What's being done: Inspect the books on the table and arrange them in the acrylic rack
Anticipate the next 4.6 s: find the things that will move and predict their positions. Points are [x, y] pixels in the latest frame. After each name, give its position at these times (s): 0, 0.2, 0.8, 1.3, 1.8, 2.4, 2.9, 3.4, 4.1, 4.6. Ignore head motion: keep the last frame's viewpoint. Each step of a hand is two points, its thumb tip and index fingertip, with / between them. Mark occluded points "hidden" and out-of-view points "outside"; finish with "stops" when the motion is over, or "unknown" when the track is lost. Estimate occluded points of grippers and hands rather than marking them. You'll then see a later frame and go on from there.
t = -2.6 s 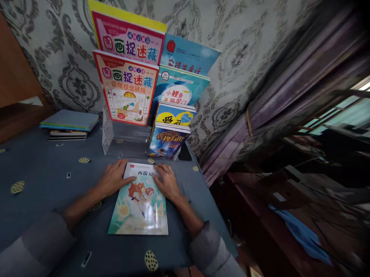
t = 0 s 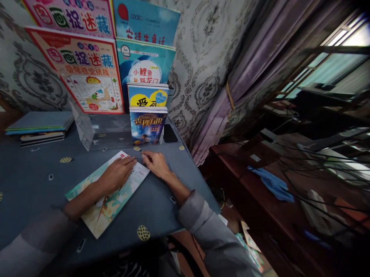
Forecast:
white and teal Journey to the West book: [110, 189] [111, 188] [109, 189] [112, 189] [123, 182] [124, 177] [123, 179] [126, 181] [117, 197] [114, 201]
left hand: [131, 168]/[137, 162] [137, 172]/[141, 165] [142, 176]/[141, 177] [135, 183]/[137, 176] [107, 218]/[118, 182] [132, 205]/[137, 193] [129, 197]/[135, 186] [112, 162]/[111, 153] [100, 179]/[97, 170] unknown
right hand: [142, 155]/[139, 153] [141, 156]/[138, 154] [143, 153]/[141, 159] [143, 153]/[145, 161] [141, 162]/[143, 165] [140, 163]/[138, 160] [135, 168]/[134, 158] [131, 169]/[132, 157] [127, 191]/[128, 180] [127, 190]/[136, 174]

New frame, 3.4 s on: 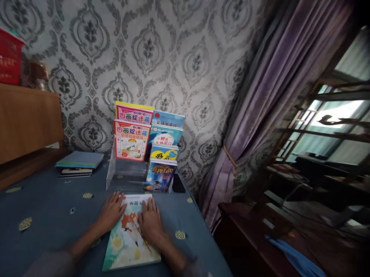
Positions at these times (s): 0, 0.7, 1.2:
white and teal Journey to the West book: [133, 229] [125, 243] [122, 245]
left hand: [124, 204]/[124, 194] [114, 218]/[111, 209] unknown
right hand: [140, 215]/[142, 201] [134, 240]/[135, 227] [135, 238]/[145, 221]

